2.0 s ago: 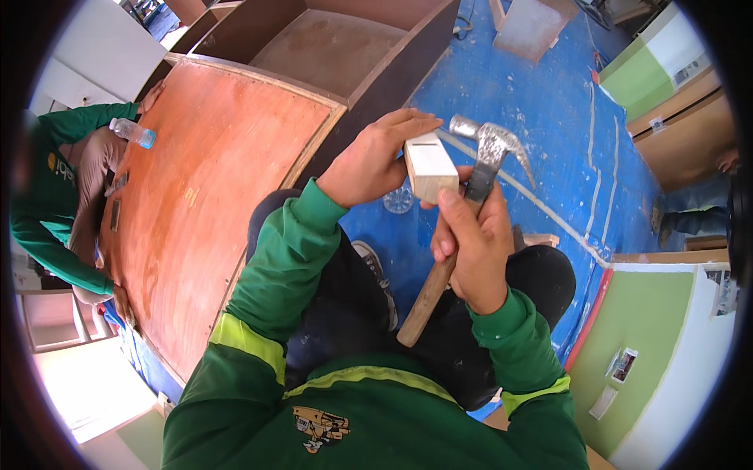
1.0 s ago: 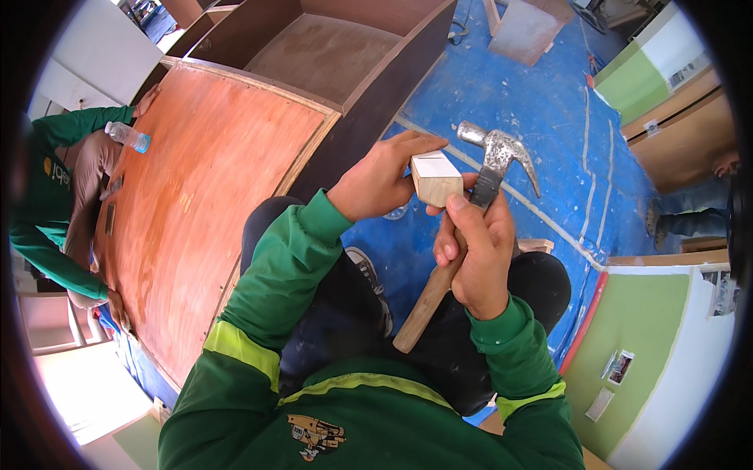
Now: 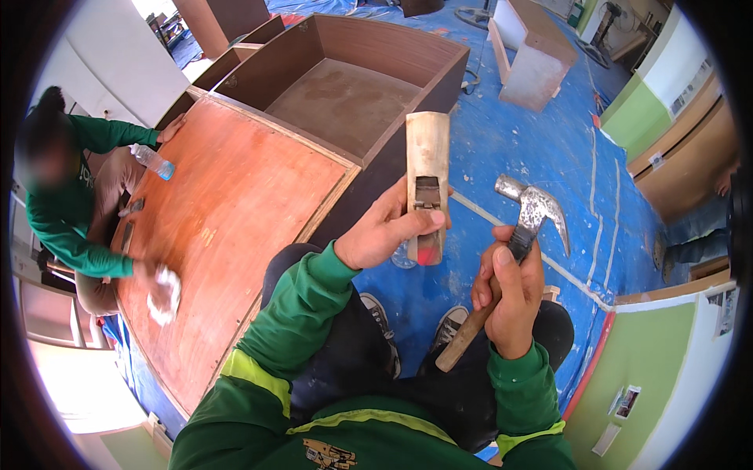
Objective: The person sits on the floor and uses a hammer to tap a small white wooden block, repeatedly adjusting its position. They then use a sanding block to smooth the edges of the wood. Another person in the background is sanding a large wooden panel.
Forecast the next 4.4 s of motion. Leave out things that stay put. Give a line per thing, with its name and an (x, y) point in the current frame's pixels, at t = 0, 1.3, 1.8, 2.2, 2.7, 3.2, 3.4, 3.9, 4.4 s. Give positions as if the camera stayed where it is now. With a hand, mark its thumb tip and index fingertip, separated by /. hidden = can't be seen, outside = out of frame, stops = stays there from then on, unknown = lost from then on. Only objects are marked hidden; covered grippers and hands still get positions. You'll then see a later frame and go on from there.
small wooden hand plane with white sole: (427, 182) (415, 181) (411, 175) (420, 180) (386, 195) (385, 199) (390, 198) (380, 197) (386, 191)
claw hammer with wooden handle: (511, 258) (492, 270) (488, 266) (481, 270) (449, 277) (455, 274) (473, 267) (443, 277) (479, 260)
left hand: (440, 215)/(446, 190) (431, 213)/(437, 179) (430, 210)/(431, 165) (410, 180)/(439, 163) (348, 143)/(407, 172) (354, 147)/(403, 175) (365, 150)/(404, 177) (361, 155)/(397, 181) (364, 146)/(403, 173)
right hand: (500, 248)/(499, 230) (479, 264)/(479, 245) (494, 251)/(469, 242) (497, 244)/(463, 244) (450, 255)/(433, 262) (459, 249)/(444, 256) (478, 249)/(455, 251) (445, 260)/(434, 262) (463, 251)/(458, 258)

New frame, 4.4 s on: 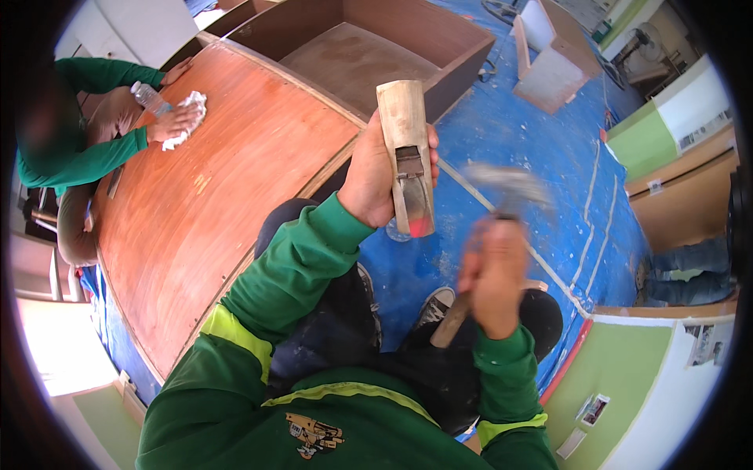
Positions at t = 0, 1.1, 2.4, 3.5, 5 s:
small wooden hand plane with white sole: (407, 155) (401, 158) (366, 129) (383, 144) (388, 157)
claw hammer with wooden handle: (492, 240) (450, 244) (468, 252) (458, 243) (446, 246)
left hand: (391, 105)/(429, 140) (387, 109)/(417, 139) (346, 84)/(389, 92) (328, 85)/(407, 127) (334, 94)/(406, 126)
right hand: (479, 228)/(470, 235) (450, 233)/(448, 222) (489, 215)/(463, 224) (471, 218)/(448, 213) (439, 223)/(437, 226)

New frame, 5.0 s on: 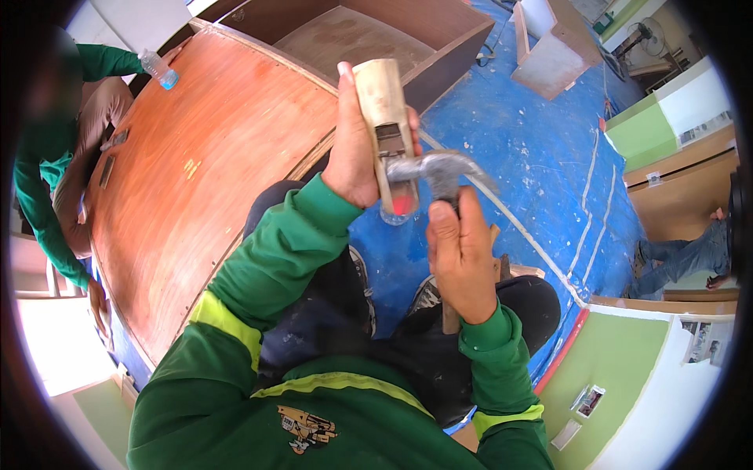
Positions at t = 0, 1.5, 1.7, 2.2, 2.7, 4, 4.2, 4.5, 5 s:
small wooden hand plane with white sole: (387, 134) (439, 211) (439, 211) (439, 210) (440, 204) (432, 203) (431, 204) (431, 201) (427, 198)
claw hammer with wooden handle: (446, 228) (475, 228) (474, 225) (474, 226) (472, 223) (464, 229) stops
left hand: (331, 69)/(406, 103) (388, 259)/(443, 94) (390, 256)/(442, 92) (394, 241)/(439, 88) (406, 248)/(436, 80) (383, 256)/(426, 62) (382, 258)/(422, 64) (384, 253)/(421, 65) (380, 246)/(413, 71)
right hand: (439, 204)/(437, 207) (476, 193)/(467, 191) (486, 199)/(464, 192) (485, 197)/(462, 188) (489, 189)/(461, 183) (485, 184)/(455, 180) (472, 181)/(455, 185) (475, 182)/(457, 182) (466, 184)/(452, 184)

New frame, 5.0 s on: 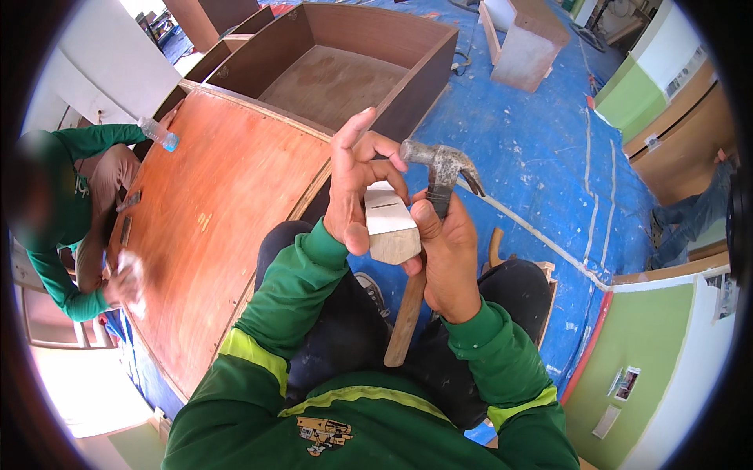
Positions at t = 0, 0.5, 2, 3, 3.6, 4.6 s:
small wooden hand plane with white sole: (388, 220) (397, 211) (428, 184) stops
claw hammer with wooden handle: (427, 237) (433, 240) (455, 225) stops
left hand: (345, 267)/(361, 109) (372, 269)/(384, 113) (435, 197)/(428, 157) stops
right hand: (419, 200)/(415, 202) (423, 203)/(424, 195) (458, 181)/(450, 185) stops

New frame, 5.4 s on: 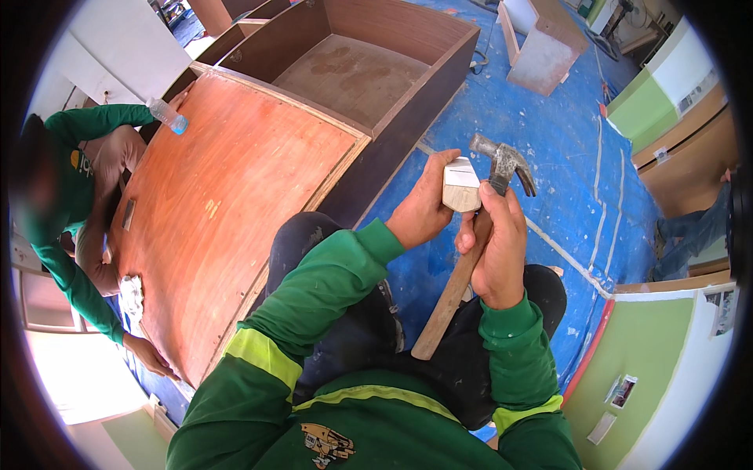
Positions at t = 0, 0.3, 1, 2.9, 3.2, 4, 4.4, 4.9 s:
small wooden hand plane with white sole: (460, 183) (461, 180) (427, 150) (465, 189) (464, 183) (449, 149) (419, 129) (410, 125)
claw hammer with wooden handle: (481, 227) (481, 227) (483, 235) (496, 244) (495, 237) (502, 234) (489, 234) (480, 227)
left hand: (463, 197)/(460, 152) (464, 194)/(457, 142) (439, 152)/(437, 111) (457, 191)/(462, 159) (456, 186)/(462, 157) (466, 158)/(461, 148) (377, 107)/(437, 124) (376, 106)/(429, 103)
right hand: (490, 184)/(477, 184) (489, 188)/(478, 185) (473, 218)/(481, 195) (497, 203)/(499, 196) (497, 199)/(499, 192) (505, 199)/(503, 190) (481, 215)/(484, 190) (487, 215)/(469, 204)

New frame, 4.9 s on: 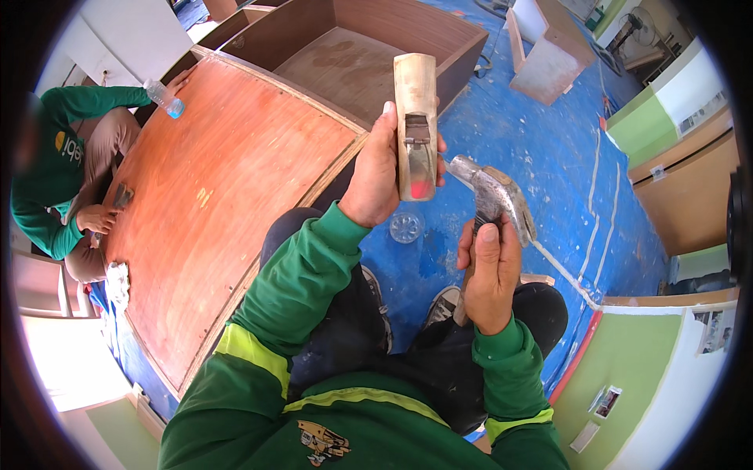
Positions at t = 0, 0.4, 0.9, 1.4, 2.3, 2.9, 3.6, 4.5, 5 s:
small wooden hand plane with white sole: (416, 126) (417, 125) (414, 128) (418, 130) (427, 134) (438, 148) (413, 131) (473, 214) (476, 210)
claw hammer with wooden handle: (482, 235) (478, 236) (473, 236) (476, 234) (473, 245) (439, 263) (434, 244) (510, 252) (509, 245)
left hand: (384, 103)/(438, 104) (386, 102)/(436, 104) (387, 105)/(441, 106) (390, 106)/(445, 108) (397, 113)/(446, 119) (411, 118)/(450, 155) (385, 113)/(432, 121) (464, 217)/(492, 147) (462, 218)/(484, 143)
right hand: (491, 223)/(472, 210) (486, 227)/(465, 220) (481, 226)/(457, 240) (479, 231)/(460, 215) (463, 244)/(468, 216) (422, 280)/(442, 241) (427, 256)/(438, 229) (498, 231)/(509, 212) (499, 222)/(511, 205)

